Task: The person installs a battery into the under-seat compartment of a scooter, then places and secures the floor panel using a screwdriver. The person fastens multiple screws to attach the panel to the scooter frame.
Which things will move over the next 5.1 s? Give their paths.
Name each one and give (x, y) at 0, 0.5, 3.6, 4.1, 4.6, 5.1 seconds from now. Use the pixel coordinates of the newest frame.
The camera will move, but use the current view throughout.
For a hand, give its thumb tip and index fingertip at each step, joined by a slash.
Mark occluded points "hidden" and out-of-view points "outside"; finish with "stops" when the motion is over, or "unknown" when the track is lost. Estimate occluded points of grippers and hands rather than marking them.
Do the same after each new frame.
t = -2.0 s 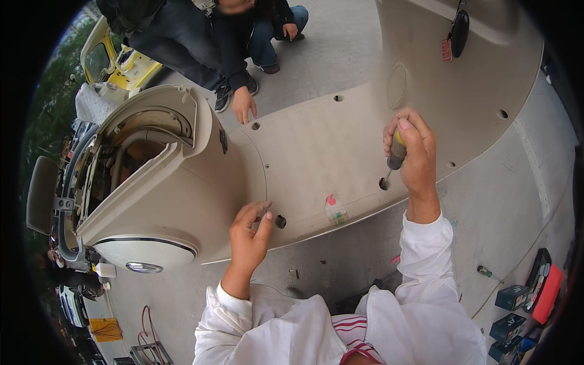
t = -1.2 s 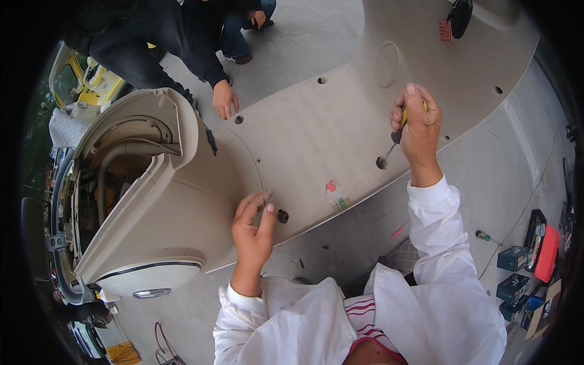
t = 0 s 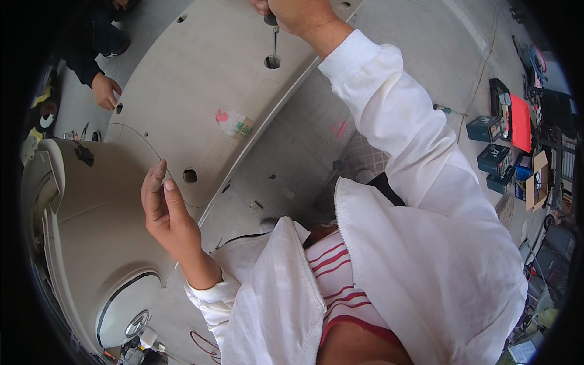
yellow and grey screwdriver: (272, 18) (356, 115) hidden hidden hidden hidden
thin pink-handled pick tool: (343, 128) (343, 128) (104, 64) (104, 95) (100, 101) (97, 79)
left hand: (169, 181)/(163, 164) (192, 183)/(184, 168) unknown
right hand: outside (343, 115)/(354, 116) (153, 48)/(159, 48) (143, 98)/(146, 100) (137, 103)/(143, 99) (130, 75)/(138, 87)

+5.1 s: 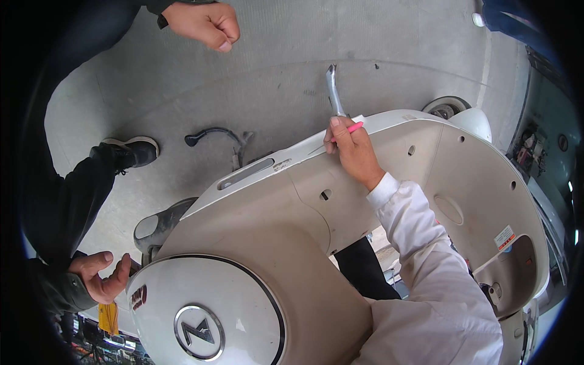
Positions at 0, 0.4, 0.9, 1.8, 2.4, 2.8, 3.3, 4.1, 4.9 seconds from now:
thin pink-handled pick tool: (345, 132) (321, 120) (324, 121) (355, 148) (358, 155) (357, 156) (361, 157) (330, 157) (379, 131)
left hand: (108, 261)/(117, 258) (135, 219)/(148, 215) (276, 188)/(316, 193) (285, 174)/(324, 196) (286, 168)/(321, 189) (293, 164)/(323, 191) (293, 170)/(326, 193) (261, 177)/(295, 193) outside
right hand: (334, 117)/(328, 142) (302, 115)/(314, 139) (306, 117)/(322, 135) (344, 135)/(346, 136) (348, 138)/(347, 139) (345, 141)/(348, 141) (346, 140)/(346, 136) (311, 142)/(314, 141) (366, 117)/(372, 114)

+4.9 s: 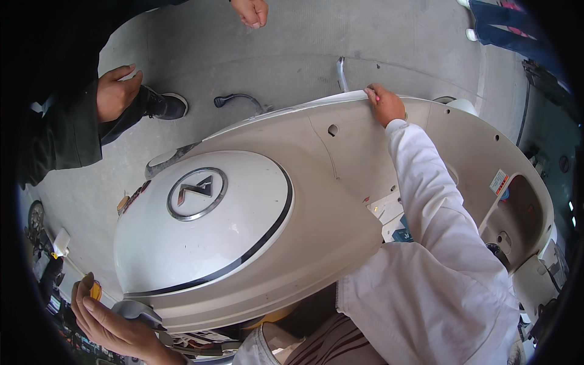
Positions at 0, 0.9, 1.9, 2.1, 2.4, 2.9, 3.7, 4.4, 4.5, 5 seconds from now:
yellow and grey screwdriver: hidden (356, 188) (356, 188) (356, 188) (359, 195) (377, 193) (397, 210) (397, 218) (396, 220) (401, 254)
thin pink-handled pick tool: (376, 97) (371, 226) (376, 170) (379, 175) (377, 184) stops
dark screw with wide head: hidden hidden (305, 183) (305, 183) (305, 183) (310, 180) (352, 202) (350, 213) (348, 214) (341, 220)
left hand: (83, 301)/(80, 276) outside (328, 232)/(329, 224) (305, 193)/(298, 190) (293, 174)/(288, 174) (308, 179)/(306, 173) (345, 199)/(348, 196) (344, 211)/(346, 206) (342, 212)/(344, 207) (335, 217)/(337, 212)
right hand: (366, 87)/(371, 89) (370, 225)/(370, 219) (374, 178)/(374, 168) (366, 178)/(370, 169) (349, 184)/(353, 172) (381, 184)/(384, 176) (406, 209)/(415, 202) (404, 220)/(414, 212) (404, 222)/(413, 214) (405, 251)/(418, 246)

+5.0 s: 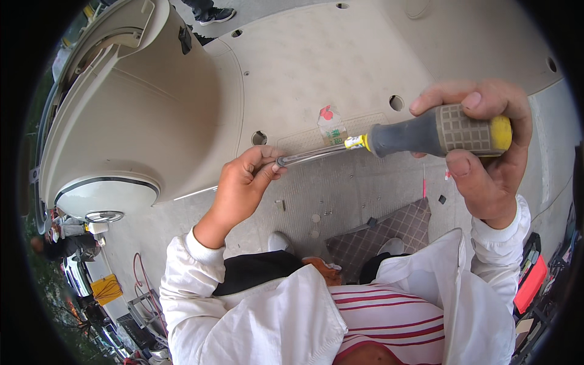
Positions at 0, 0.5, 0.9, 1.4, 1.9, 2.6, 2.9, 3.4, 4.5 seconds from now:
yellow and grey screwdriver: (401, 139) (187, 87) (255, 112) (234, 121) (183, 117) (174, 127) (234, 138) (215, 107) (178, 110)
dark screw with wide head: (280, 162) (263, 141) (264, 140) hidden hidden hidden (253, 143) stops
left hand: (275, 165)/(281, 158) (256, 145)/(258, 139) (258, 155)/(272, 152) (253, 163)/(262, 161) (243, 137)/(222, 108) (226, 128)/(214, 93) (226, 114)/(223, 106) (214, 111)/(208, 83) (232, 131)/(220, 101)
right hand: (443, 160)/(468, 89) (253, 95)/(193, 53) (261, 139)/(218, 97) (258, 145)/(212, 122) (187, 140)/(188, 97) (184, 118)/(201, 87) (188, 120)/(205, 93) (198, 124)/(215, 96) (210, 116)/(224, 90)

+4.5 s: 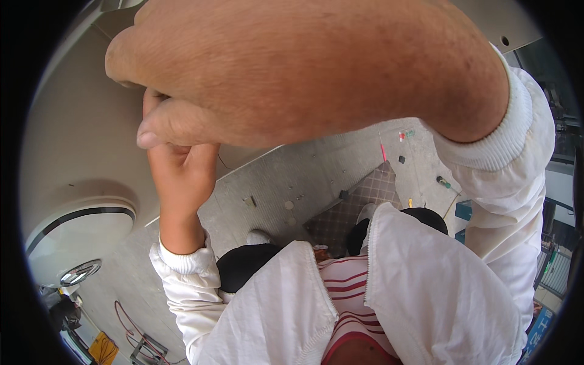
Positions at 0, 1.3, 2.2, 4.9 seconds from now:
yellow and grey screwdriver: (162, 96) (234, 117) (190, 109) (176, 121)
left hand: (221, 119)/(202, 87) (207, 103)/(206, 80) (208, 105)/(217, 87) (94, 50)/(96, 101)
right hand: (196, 104)/(207, 74) (320, 109)/(324, 74) (265, 116)/(271, 74) (423, 223)/(417, 221)

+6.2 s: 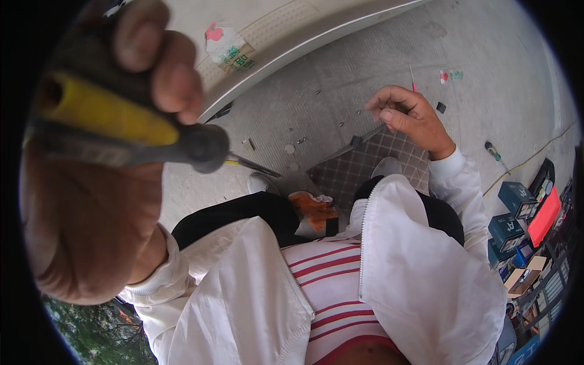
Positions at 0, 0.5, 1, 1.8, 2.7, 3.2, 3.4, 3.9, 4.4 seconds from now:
yellow and grey screwdriver: hidden (391, 94) (472, 74) hidden hidden hidden hidden outside outside
right hand: (381, 115)/(373, 109) (384, 111)/(391, 95) (455, 72)/(459, 60) unknown

